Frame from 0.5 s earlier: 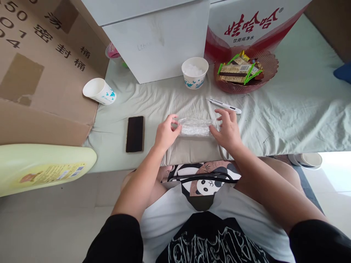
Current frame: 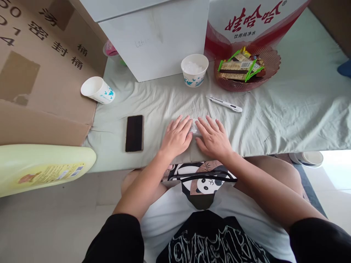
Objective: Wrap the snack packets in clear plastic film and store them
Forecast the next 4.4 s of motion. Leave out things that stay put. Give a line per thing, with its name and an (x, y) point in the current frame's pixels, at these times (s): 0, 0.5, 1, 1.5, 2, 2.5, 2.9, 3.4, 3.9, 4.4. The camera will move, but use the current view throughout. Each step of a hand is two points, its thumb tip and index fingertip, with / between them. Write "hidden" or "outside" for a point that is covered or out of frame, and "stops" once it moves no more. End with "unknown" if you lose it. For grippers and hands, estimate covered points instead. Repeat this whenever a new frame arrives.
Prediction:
clear plastic film: (194, 128) (196, 127) (193, 124) (194, 136) (193, 135) (192, 125) (195, 132) (196, 129) (197, 126) (196, 124)
left hand: (190, 132)/(193, 121) (185, 130)/(188, 120) (182, 129)/(180, 119) (185, 138)/(191, 136) (185, 136)/(181, 124) (186, 125)/(187, 116) (186, 134)/(194, 132) (189, 136)/(192, 128) (190, 129)/(189, 117) (193, 133)/(195, 126)
right hand: (197, 137)/(194, 123) (203, 133)/(205, 120) (195, 138)/(191, 131) (206, 132)/(203, 122) (199, 136)/(198, 125) (200, 130)/(202, 116) (200, 133)/(194, 126) (197, 135)/(195, 126) (203, 128)/(207, 114) (198, 134)/(194, 127)

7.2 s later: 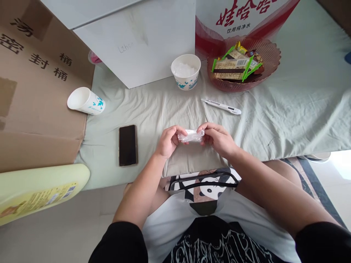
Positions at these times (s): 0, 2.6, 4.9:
clear plastic bowl: (94, 58) (94, 58) (145, 76)
left hand: (179, 127)/(184, 136) (135, 121)/(129, 131) (153, 130)/(151, 142)
right hand: (201, 131)/(198, 134) (157, 70)/(160, 76) (123, 74)/(138, 90)

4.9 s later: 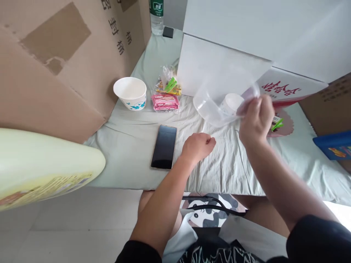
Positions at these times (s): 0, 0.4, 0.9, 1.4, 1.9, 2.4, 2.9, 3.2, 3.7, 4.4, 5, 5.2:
clear plastic bowl: (226, 95) (219, 124) (207, 102) stops
pink snack packets: (166, 102) (166, 102) (166, 102) (166, 102) (157, 91) (237, 142) (232, 135) (235, 143) (233, 144) (218, 129) (220, 133) (222, 133)
clear plastic film: (166, 102) (166, 102) (166, 102) (166, 102) (157, 91) (238, 142) (233, 135) (236, 145) (235, 144) (217, 128) (221, 132) (223, 132)
white utility knife: (250, 140) (250, 140) (250, 140) (250, 140) (250, 140) (250, 140) (250, 140) (250, 140) (246, 135) (239, 133) (231, 139) (229, 141)
left hand: (209, 139)/(205, 149) (197, 131)/(197, 140) (200, 132)/(199, 140) (199, 133)/(196, 142) (205, 140)/(200, 147) (222, 135)/(219, 138) (231, 136)/(220, 120) (238, 144)/(233, 141) (236, 148)/(231, 140) (225, 137)/(207, 124) (226, 139)/(211, 129) (228, 140)/(213, 129)
right hand: (255, 94)/(240, 105) (224, 142)/(218, 142) (226, 137)/(218, 138) (174, 108)/(163, 98) (168, 100)/(164, 96) (242, 144)/(235, 141) (245, 158)/(242, 147) (240, 154)/(238, 153) (250, 143)/(252, 139) (248, 144)/(245, 138) (244, 149)/(238, 142) (241, 149)/(236, 143)

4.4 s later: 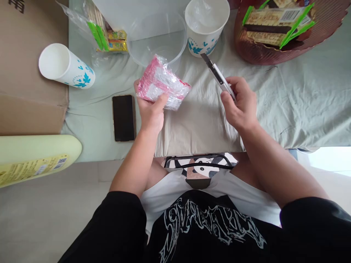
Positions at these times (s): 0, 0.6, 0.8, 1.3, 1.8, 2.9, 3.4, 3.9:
pink snack packets: (163, 85) (178, 90) (179, 89) (155, 77) (197, 103) (193, 117) stops
clear plastic film: (164, 85) (180, 88) (181, 88) (156, 75) (199, 103) (197, 108) (193, 106) (193, 122)
white utility knife: (220, 79) (203, 93) (200, 97) (208, 95) (227, 84) (229, 89) stops
left hand: (169, 95)/(151, 82) (183, 97)/(168, 87) (185, 98)/(170, 87) (143, 79)/(147, 74) (193, 102)/(182, 93) (151, 96)/(146, 91) (173, 110)/(172, 106) (167, 139)/(166, 141)
right hand: (220, 94)/(218, 86) (209, 104)/(203, 96) (206, 106)/(201, 98) (215, 102)/(209, 96) (232, 87)/(231, 82) (259, 76)/(258, 74) (212, 114)/(210, 113) (213, 153)/(208, 147)

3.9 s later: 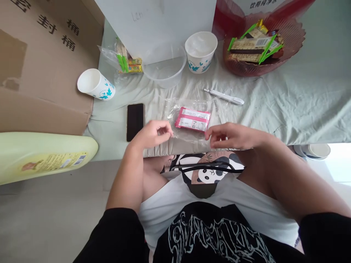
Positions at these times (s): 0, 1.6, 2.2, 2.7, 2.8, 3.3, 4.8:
pink snack packets: (193, 119) (287, 24) (245, 41) stops
clear plastic film: (192, 119) (198, 118) (195, 115) (195, 115) (195, 115) (199, 110) (198, 108)
left hand: (170, 136)/(170, 138) (177, 100)/(185, 108) (177, 101)/(184, 109) (177, 110)/(179, 106) (185, 130)/(187, 117) (180, 125)/(184, 127) (167, 110)/(168, 111)
right hand: (210, 145)/(206, 142) (268, 52)/(295, 20) (255, 68)/(255, 55) (207, 123)/(198, 114) (208, 120)/(200, 112) (210, 114)/(207, 98) (230, 110)/(229, 95)

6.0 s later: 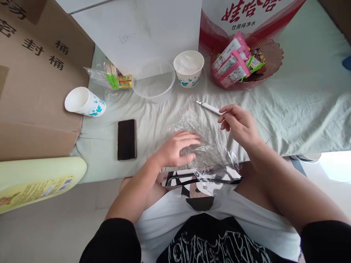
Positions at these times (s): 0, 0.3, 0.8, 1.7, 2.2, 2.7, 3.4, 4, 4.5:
clear plastic film: (206, 142) (201, 136) (195, 149) (195, 135) (195, 134) (195, 135) (185, 126) (186, 124) (187, 121)
left hand: (195, 157)/(202, 146) (196, 168)/(213, 159) (181, 127)/(189, 127) (175, 122)/(177, 123) (181, 124)/(174, 110) (177, 129)/(182, 130) (172, 117)/(164, 112) (182, 126)/(181, 123) (178, 124)/(178, 121)
right hand: (223, 114)/(219, 114) (221, 114)/(217, 113) (215, 121)/(211, 118) (202, 123)/(204, 120) (201, 121)/(201, 116) (201, 119)/(201, 114) (211, 108)/(202, 107) (198, 118)/(196, 118) (196, 120)/(195, 118)

